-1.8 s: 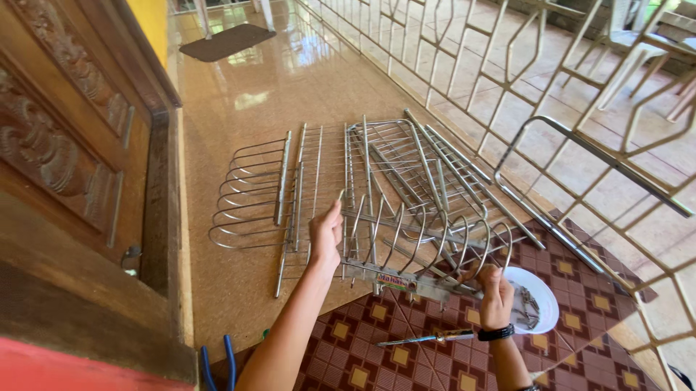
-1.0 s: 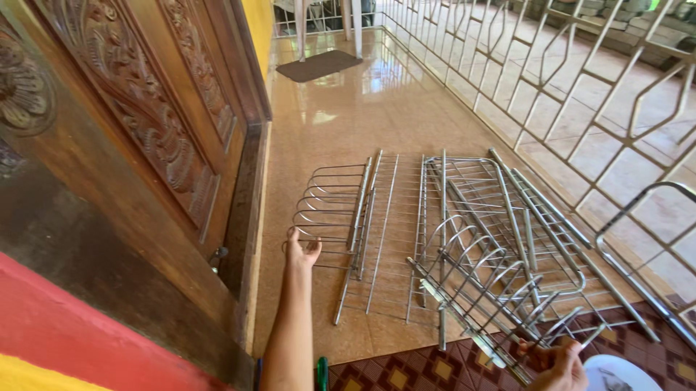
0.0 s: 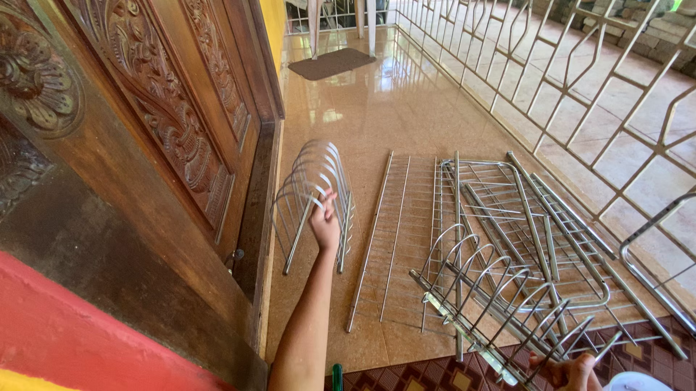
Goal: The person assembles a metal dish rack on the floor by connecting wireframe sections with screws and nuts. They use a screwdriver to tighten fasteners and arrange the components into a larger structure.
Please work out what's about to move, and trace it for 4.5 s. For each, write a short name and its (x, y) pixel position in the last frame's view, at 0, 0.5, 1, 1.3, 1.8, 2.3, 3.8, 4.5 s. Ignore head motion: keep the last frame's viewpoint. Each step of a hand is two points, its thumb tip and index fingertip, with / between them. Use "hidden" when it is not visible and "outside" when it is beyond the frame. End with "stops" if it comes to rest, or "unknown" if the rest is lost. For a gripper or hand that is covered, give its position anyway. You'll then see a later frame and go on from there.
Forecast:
arched wire plate rack with label: (500, 304) (492, 286) (422, 253) (386, 227) (321, 174) (312, 177) (329, 295) (318, 262)
left hand: (329, 205)/(331, 192) (352, 246)/(328, 248) (491, 297)/(449, 266) (396, 251)/(394, 230) (313, 166)/(320, 153) (316, 172)/(316, 152) (305, 303)/(324, 290) (326, 284)/(325, 265)
right hand: (594, 358)/(560, 376) (566, 343)/(531, 361) (455, 345)/(436, 330) (407, 347)/(417, 329) (432, 355)/(436, 349) (438, 355)/(438, 349) (450, 360)/(446, 349) (336, 311)/(334, 282)

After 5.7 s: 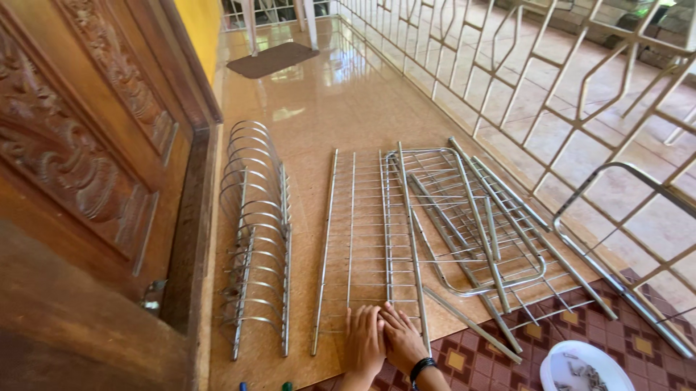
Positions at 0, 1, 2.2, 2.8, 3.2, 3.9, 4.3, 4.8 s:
flat wire shelf: (368, 241) (368, 241) (325, 229) stops
U-shaped steel side frame: (444, 223) (444, 223) (444, 223) (434, 221) (449, 221) (407, 267) (392, 275) (384, 274)
left hand: (382, 320)/(376, 307) (403, 331)/(372, 313) (378, 318)/(383, 296) (389, 328)/(374, 302) (385, 316)/(371, 294) (370, 298)/(347, 275) (363, 305)/(371, 306) (371, 326)/(374, 327)
right hand: (382, 328)/(376, 310) (429, 317)/(429, 319) (459, 284)/(480, 277) (486, 255)/(489, 269) (520, 265)/(514, 272) (488, 310)/(475, 313) (473, 291)/(476, 297) (495, 278)/(502, 301)

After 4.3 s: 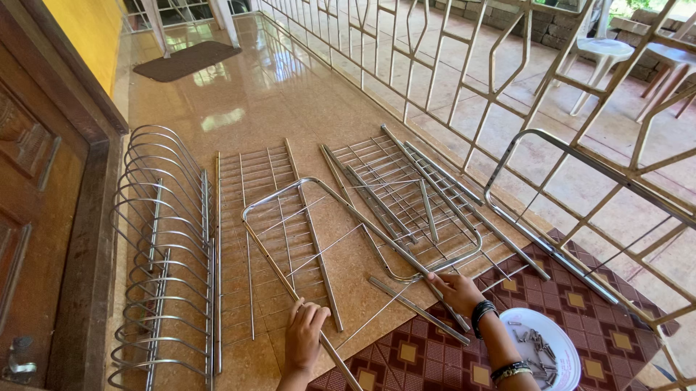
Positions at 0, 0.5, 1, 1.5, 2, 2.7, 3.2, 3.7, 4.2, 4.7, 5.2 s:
U-shaped steel side frame: (405, 212) (405, 212) (408, 206) (418, 180) (436, 179) (402, 290) (367, 268) (357, 256) (360, 255) (355, 245) (362, 267)
left hand: (318, 310)/(328, 309) (328, 331)/(332, 332) (332, 332)/(333, 340) (336, 332)/(336, 337) (339, 329)/(338, 335) (346, 348)/(341, 331) (338, 321)/(316, 294) (332, 305)/(315, 291) (325, 296)/(321, 288) (321, 289)/(314, 280) (337, 317)/(336, 313)
right hand: (430, 274)/(435, 280) (450, 257)/(461, 279) (450, 255)/(457, 269) (487, 208)/(481, 205) (545, 221)/(530, 214) (520, 290)/(505, 292) (469, 257)/(478, 267) (361, 188)/(353, 179) (363, 185)/(355, 178) (439, 247)/(432, 250) (478, 272)/(467, 275)

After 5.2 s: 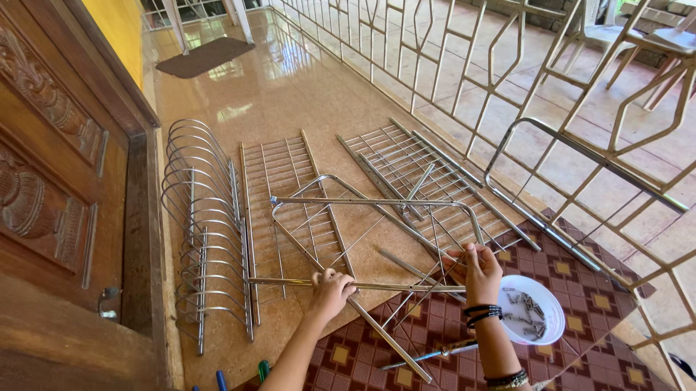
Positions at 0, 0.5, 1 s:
U-shaped steel side frame: (375, 244) (385, 256) (390, 251)
left hand: (355, 289)/(354, 286) (373, 296)/(368, 299) (377, 269)/(373, 275)
right hand: (473, 246)/(464, 249) (514, 262)/(505, 264) (555, 261)/(543, 260)

